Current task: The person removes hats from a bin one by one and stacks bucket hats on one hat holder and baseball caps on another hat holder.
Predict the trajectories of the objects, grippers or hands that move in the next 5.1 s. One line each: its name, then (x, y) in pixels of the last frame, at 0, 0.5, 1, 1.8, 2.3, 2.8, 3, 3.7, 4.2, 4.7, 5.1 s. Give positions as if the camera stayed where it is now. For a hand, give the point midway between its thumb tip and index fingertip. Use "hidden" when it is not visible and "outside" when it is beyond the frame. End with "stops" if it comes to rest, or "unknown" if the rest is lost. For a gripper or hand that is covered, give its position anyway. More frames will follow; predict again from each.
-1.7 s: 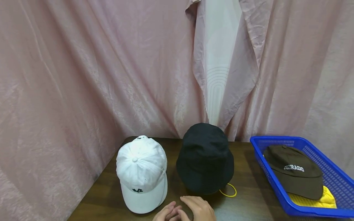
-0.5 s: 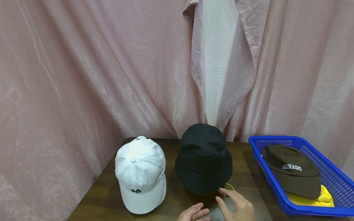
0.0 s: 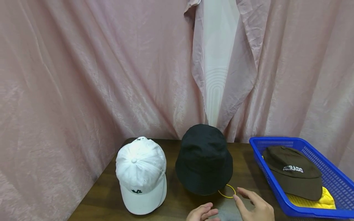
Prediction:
left hand: (211, 205) (220, 204) (232, 204) (242, 203) (250, 200) (256, 200) (262, 200) (274, 203) (282, 200) stops
right hand: (234, 191) (250, 186) (266, 185) (283, 183) (293, 181) (300, 177) (302, 177) (311, 174) (318, 176) (319, 178) (322, 179)

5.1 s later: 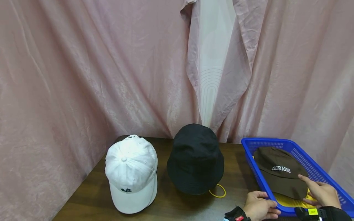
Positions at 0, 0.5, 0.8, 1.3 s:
brown Colorado baseball cap: (282, 170) (279, 165) (282, 162) hidden
right hand: (308, 181) (300, 179) (300, 175) unknown

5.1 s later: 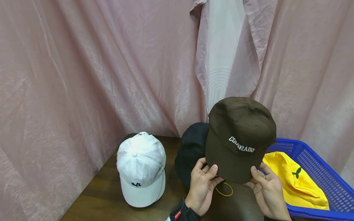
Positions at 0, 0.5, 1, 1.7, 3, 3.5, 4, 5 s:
brown Colorado baseball cap: (240, 138) (224, 138) (206, 141) (185, 146) (140, 149) (136, 154) (137, 165) (139, 169)
left hand: (214, 161) (198, 162) (184, 167) (165, 174) (128, 180) (124, 184) (127, 198) (128, 198)
right hand: (249, 163) (233, 163) (217, 165) (198, 168) (158, 165) (154, 168) (154, 182) (159, 181)

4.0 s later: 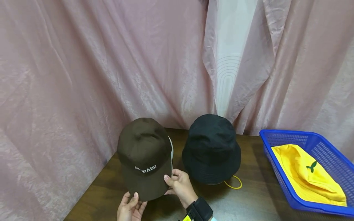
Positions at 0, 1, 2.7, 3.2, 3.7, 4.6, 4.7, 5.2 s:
left hand: (136, 189) (137, 189) (132, 138) unknown
right hand: (162, 175) (166, 174) (166, 137) (165, 143) (161, 169) (165, 175) (165, 176) (172, 182)

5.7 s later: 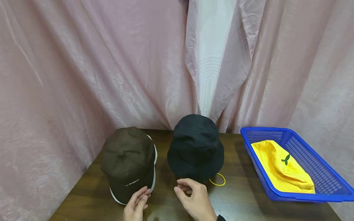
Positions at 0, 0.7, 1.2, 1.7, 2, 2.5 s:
left hand: (145, 189) (177, 189) (189, 188) (201, 187) (206, 186) (217, 183)
right hand: (174, 183) (214, 180) (226, 178) (244, 175) (253, 174) (266, 173)

